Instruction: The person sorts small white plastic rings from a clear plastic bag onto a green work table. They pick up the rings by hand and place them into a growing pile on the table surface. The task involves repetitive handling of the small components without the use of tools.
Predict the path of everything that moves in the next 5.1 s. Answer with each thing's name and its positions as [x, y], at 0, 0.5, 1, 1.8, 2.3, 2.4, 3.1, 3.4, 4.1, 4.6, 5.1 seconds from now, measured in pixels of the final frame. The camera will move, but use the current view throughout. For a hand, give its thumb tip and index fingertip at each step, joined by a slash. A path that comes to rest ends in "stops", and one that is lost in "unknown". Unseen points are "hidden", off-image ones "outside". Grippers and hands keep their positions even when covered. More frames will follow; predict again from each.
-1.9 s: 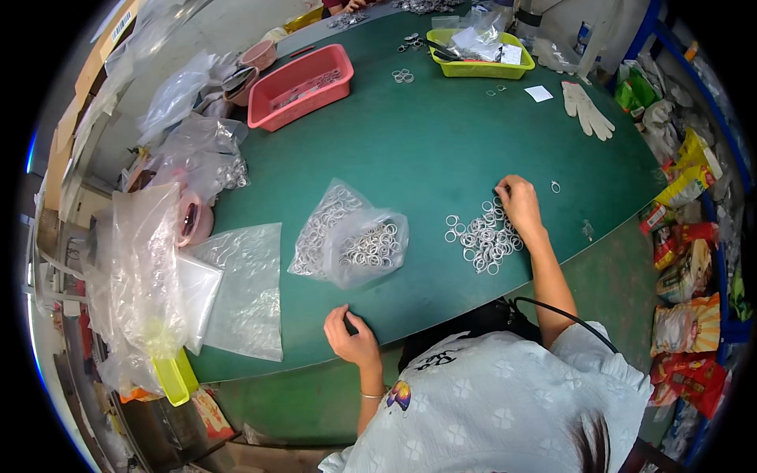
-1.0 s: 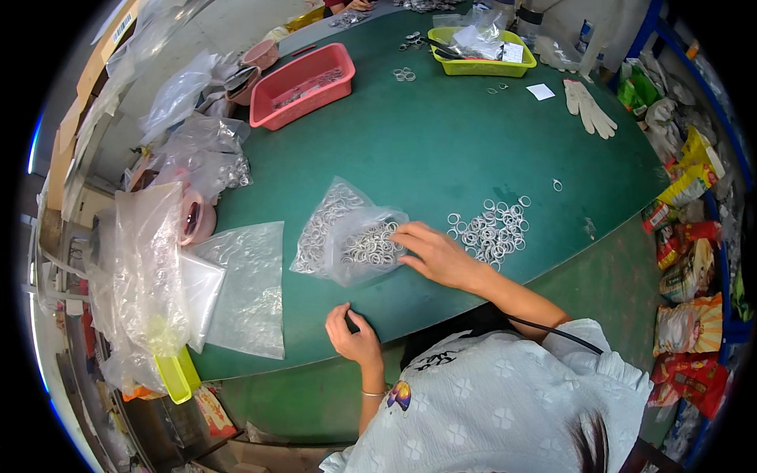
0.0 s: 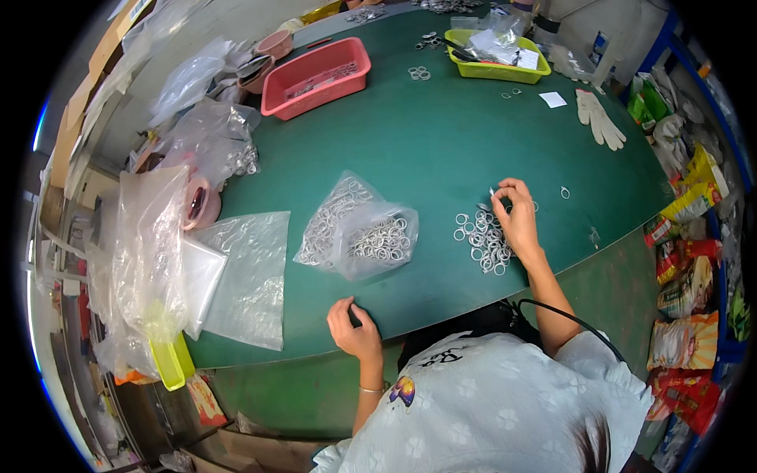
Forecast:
small white plastic ring: hidden [474, 207] [474, 193] [401, 226] hidden hidden hidden hidden hidden hidden hidden
small white plastic ring: [461, 219] [461, 219] [461, 219] [461, 219] [461, 219] [461, 219] [445, 222] [454, 225] hidden hidden hidden
small white plastic ring: [459, 235] [459, 235] [459, 235] [459, 235] [459, 235] [459, 235] [459, 235] [459, 235] [459, 235] [468, 215] [447, 229]
right hand: [493, 199]/[497, 196] [478, 211]/[481, 205] [470, 201]/[474, 199] [409, 240]/[410, 229] [471, 218]/[474, 208] [466, 214]/[469, 206] [443, 227]/[454, 224] [441, 229]/[458, 222] [459, 236]/[464, 222] [468, 220]/[473, 207] [429, 230]/[440, 223]

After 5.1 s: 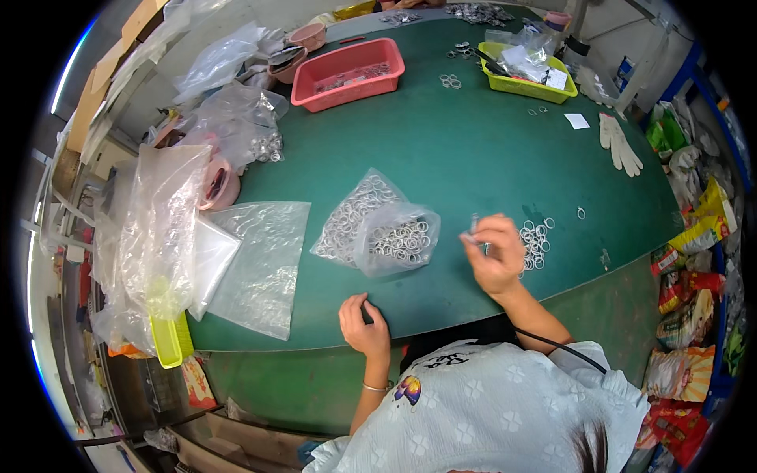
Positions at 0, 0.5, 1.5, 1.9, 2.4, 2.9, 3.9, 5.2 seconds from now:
small white plastic ring: hidden hidden [490, 219] [427, 221] hidden hidden hidden hidden
small white plastic ring: hidden hidden hidden hidden [487, 251] [500, 234] [447, 269] [428, 259]
right hand: [453, 235]/[465, 229] [497, 228]/[500, 219] [493, 220]/[497, 218] [443, 234]/[443, 226] [487, 254]/[493, 243] [500, 237]/[499, 231] [492, 242]/[494, 228] [502, 247]/[505, 242]

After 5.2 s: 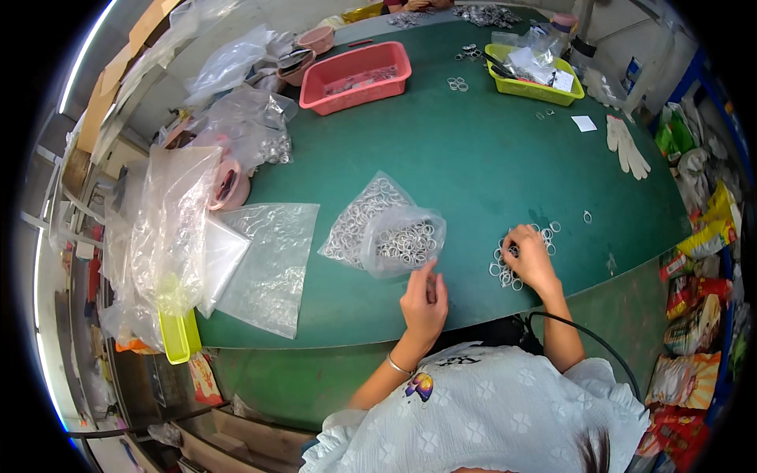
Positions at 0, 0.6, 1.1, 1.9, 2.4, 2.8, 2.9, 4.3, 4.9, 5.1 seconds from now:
small white plastic ring: hidden [504, 240] [507, 238] [430, 269] [429, 269] [430, 267] [432, 265] hidden hidden hidden
small white plastic ring: hidden hidden hidden hidden hidden hidden hidden [531, 238] [534, 227] [482, 234]
left hand: [436, 274]/[430, 256] [426, 294]/[426, 283] [429, 294]/[431, 285] [429, 296]/[431, 287] [444, 285]/[437, 269] [442, 277]/[438, 275] [443, 274]/[440, 272] [435, 294]/[435, 284] stops
right hand: [507, 249]/[510, 244] [504, 242]/[506, 237] [510, 239]/[511, 234] [488, 233]/[491, 223] [519, 234]/[521, 225] [518, 228]/[520, 222] [516, 225]/[517, 222] [526, 241]/[531, 231] [534, 229]/[539, 225] [483, 238]/[489, 228]

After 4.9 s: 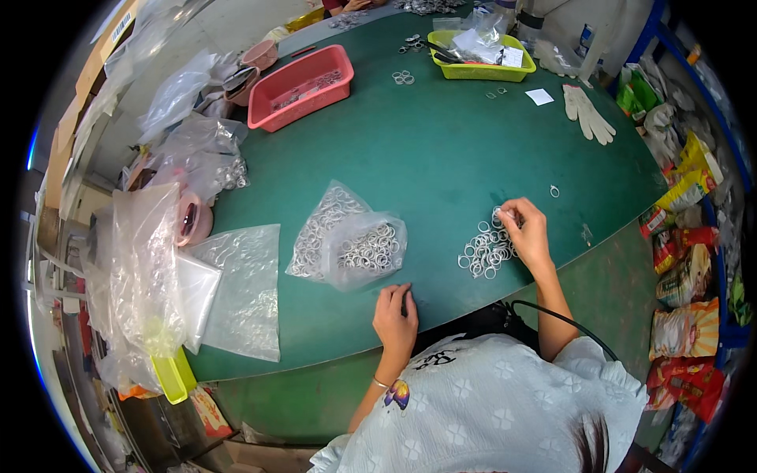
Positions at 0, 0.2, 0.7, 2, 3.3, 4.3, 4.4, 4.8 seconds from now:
small white plastic ring: [500, 212] [444, 230] hidden hidden hidden hidden hidden hidden
small white plastic ring: hidden hidden hidden hidden hidden [503, 217] [503, 217] [393, 235]
right hand: [500, 215]/[505, 209] [446, 233]/[450, 223] [508, 217]/[512, 205] [486, 215]/[487, 203] [441, 242]/[440, 232] [503, 219]/[504, 216] [503, 217]/[504, 215] [400, 245]/[394, 237]

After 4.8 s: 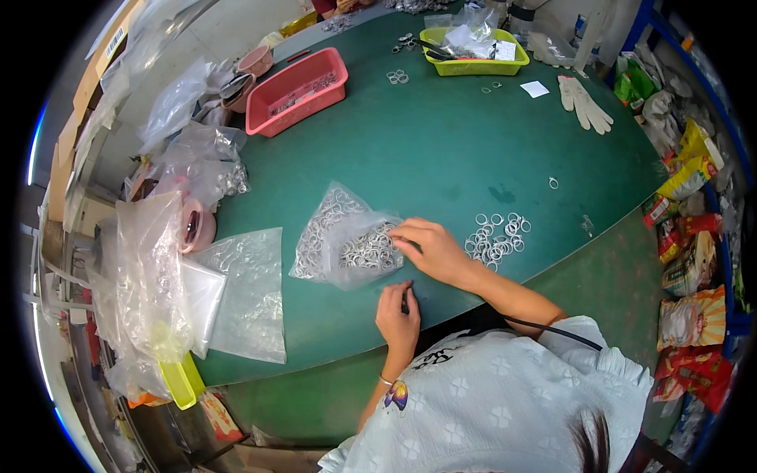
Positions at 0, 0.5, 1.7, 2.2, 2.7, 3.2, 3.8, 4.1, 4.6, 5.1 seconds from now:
small white plastic ring: [392, 234] [411, 267] hidden hidden hidden hidden hidden hidden hidden hidden
small white plastic ring: hidden hidden hidden hidden [515, 197] [494, 222] [398, 231] hidden hidden hidden
small white plastic ring: hidden hidden hidden hidden hidden hidden hidden [497, 218] [499, 212] [462, 209]
left hand: [408, 291]/[408, 283] [413, 291]/[409, 280] [391, 299]/[389, 292] [395, 297]/[388, 286] [394, 297]/[389, 286] [399, 295]/[395, 287] stops
right hand: [398, 244]/[392, 236] [495, 226]/[501, 213] [398, 253]/[389, 236] [487, 269]/[488, 227] [517, 195]/[513, 193] [500, 216]/[499, 213] [407, 242]/[401, 232] [497, 225]/[498, 211] [496, 217]/[498, 208] [464, 214]/[467, 208]

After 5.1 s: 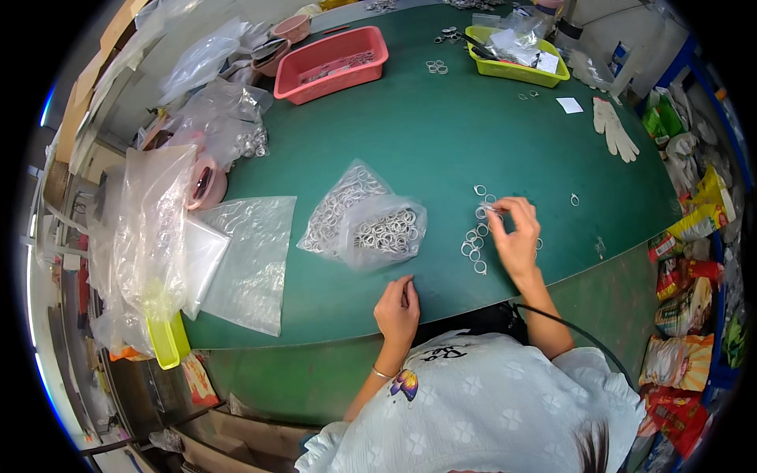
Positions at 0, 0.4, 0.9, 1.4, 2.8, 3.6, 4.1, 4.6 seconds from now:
small white plastic ring: hidden hidden hidden hidden [529, 218] [509, 204] hidden hidden
right hand: [489, 213]/[493, 208] [452, 232]/[454, 220] [530, 229]/[533, 217] [541, 228]/[540, 217] [526, 225]/[533, 220] [511, 213]/[513, 210] [487, 229]/[488, 220] [517, 240]/[520, 232]

